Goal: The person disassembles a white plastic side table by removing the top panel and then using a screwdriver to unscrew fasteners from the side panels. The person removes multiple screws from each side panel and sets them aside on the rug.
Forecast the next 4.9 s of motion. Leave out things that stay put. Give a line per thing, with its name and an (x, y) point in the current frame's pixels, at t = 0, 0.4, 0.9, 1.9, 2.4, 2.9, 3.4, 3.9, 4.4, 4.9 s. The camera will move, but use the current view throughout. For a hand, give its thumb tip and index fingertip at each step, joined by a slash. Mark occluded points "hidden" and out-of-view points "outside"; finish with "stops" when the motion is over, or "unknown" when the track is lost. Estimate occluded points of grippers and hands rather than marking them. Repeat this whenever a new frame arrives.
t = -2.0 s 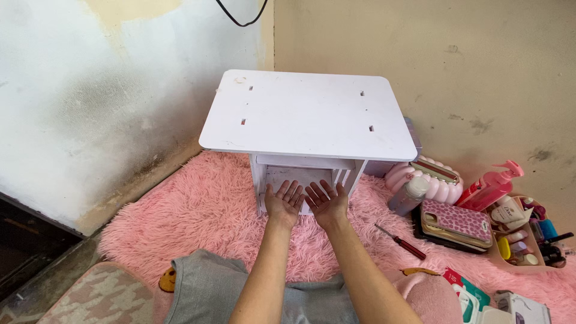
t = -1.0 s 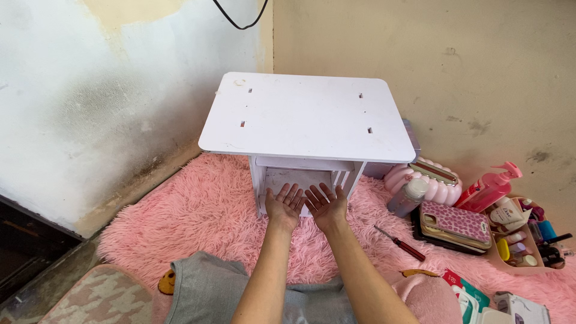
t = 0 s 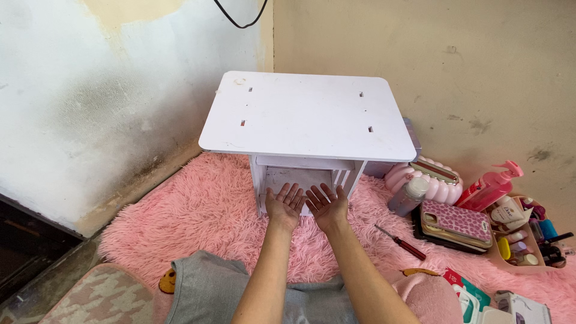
white rectangular tabletop panel: (306, 111) (306, 111) (306, 111) (304, 112) (305, 113) (304, 108) (325, 98) (352, 98) (369, 95) (380, 117)
left hand: (267, 190)/(290, 184) (267, 189)/(288, 184) (266, 171)/(289, 168) (277, 160)/(281, 153) (279, 135)/(285, 134) (276, 132)/(284, 129) (250, 142)/(255, 129) (252, 148)/(236, 137) (254, 151)/(250, 145) (255, 148)/(254, 144)
right hand: (339, 188)/(321, 185) (340, 188)/(322, 185) (337, 177)/(326, 172) (331, 165)/(332, 150) (342, 146)/(332, 139) (345, 137)/(333, 134) (366, 132)/(356, 128) (398, 136)/(390, 125) (403, 154)/(396, 140) (385, 176)/(372, 165)

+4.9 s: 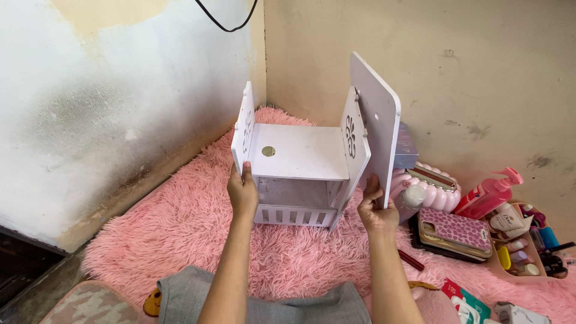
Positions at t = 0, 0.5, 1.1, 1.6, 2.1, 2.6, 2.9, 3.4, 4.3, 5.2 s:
white rectangular tabletop panel: (378, 126) (372, 139) (399, 161) (406, 165) (407, 164) (408, 155) stops
left hand: (247, 161)/(247, 156) (247, 164)/(250, 162) (247, 165)/(249, 162) (248, 164)/(251, 162) (248, 164)/(252, 163) (248, 164)/(251, 163) (248, 165)/(251, 163) (250, 167)/(247, 160) (247, 164)/(248, 159) (254, 159)/(214, 160)
right hand: (384, 188)/(370, 176) (373, 196)/(366, 184) (384, 215)/(374, 204) (393, 222)/(380, 219) (397, 197)/(402, 203) (397, 186)/(405, 190) (394, 186)/(404, 186) (392, 169)/(436, 173) (350, 177)/(357, 168) (329, 201)/(349, 175)

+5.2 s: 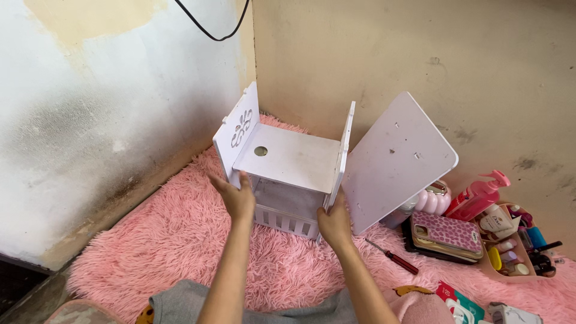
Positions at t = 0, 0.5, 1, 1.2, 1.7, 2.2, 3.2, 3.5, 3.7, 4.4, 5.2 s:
white side table frame: (287, 175) (283, 172) (282, 161) (285, 158) (279, 158) (277, 163) stops
red-handled screwdriver: (392, 257) (392, 257) (392, 257) (392, 257) (392, 257) (392, 257) (414, 248) (411, 244) (411, 244) (398, 248) (373, 238)
left hand: (245, 170)/(205, 172) (297, 176)/(278, 173) (284, 165)/(272, 157) (276, 162)/(267, 149) (268, 164)/(258, 153) (271, 216)/(260, 214) (347, 249)/(345, 249) (347, 249)/(341, 243) (345, 248)/(339, 243) (317, 241)/(313, 233) (298, 199)/(262, 194)
right hand: (321, 210)/(341, 183) (322, 209)/(326, 199) (303, 203)/(332, 191) (282, 200)/(321, 192) (284, 232)/(303, 202) (315, 238)/(316, 226) (400, 260)/(402, 256) (401, 263)/(401, 258) (402, 262)/(402, 256) (385, 260)/(387, 253) (348, 226)/(354, 220)

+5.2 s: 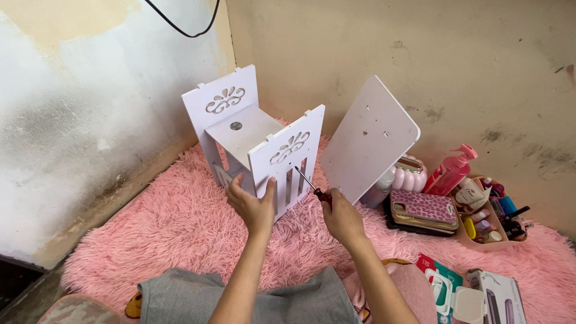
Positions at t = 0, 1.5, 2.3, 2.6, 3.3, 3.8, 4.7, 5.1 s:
red-handled screwdriver: (319, 193) (309, 186) stops
left hand: (275, 179)/(240, 176) (271, 169)/(263, 163) stops
right hand: (324, 202)/(330, 196) (316, 196)/(321, 185) (311, 192)/(318, 187) (312, 190)/(318, 187) (314, 189)/(318, 188) (309, 195)/(318, 187) stops

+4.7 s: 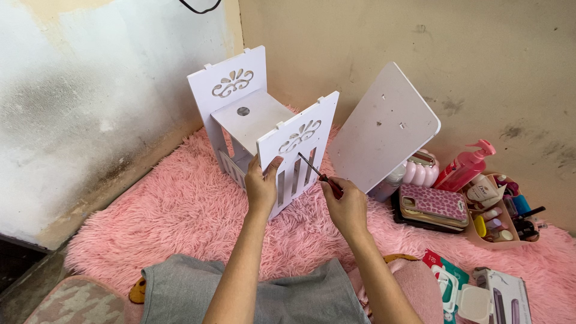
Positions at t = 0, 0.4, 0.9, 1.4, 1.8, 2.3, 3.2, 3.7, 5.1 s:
right hand: (324, 184)/(330, 181) (322, 187)/(331, 178) (325, 188)/(331, 178) (321, 188)/(329, 178) (322, 183)/(329, 175) (322, 182)/(329, 177) (322, 187)/(330, 176) (323, 183)/(330, 176) (318, 174)/(318, 176)

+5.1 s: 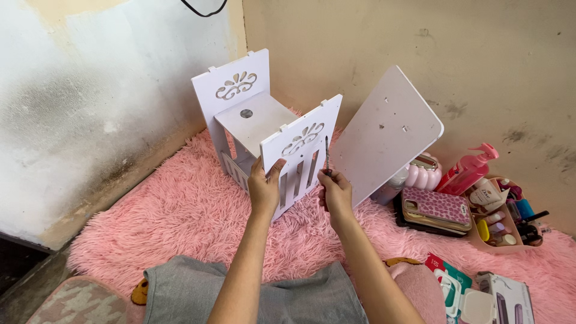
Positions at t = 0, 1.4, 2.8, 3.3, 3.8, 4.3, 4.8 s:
red-handled screwdriver: (328, 169) (314, 162) (320, 181) (322, 183) (324, 182) (326, 181) (329, 181)
right hand: (321, 176)/(321, 178) (304, 156)/(302, 163) (316, 185)/(321, 183) (316, 187)/(323, 186) (319, 186)/(325, 180) (323, 185)/(330, 179) (327, 186)/(332, 178)

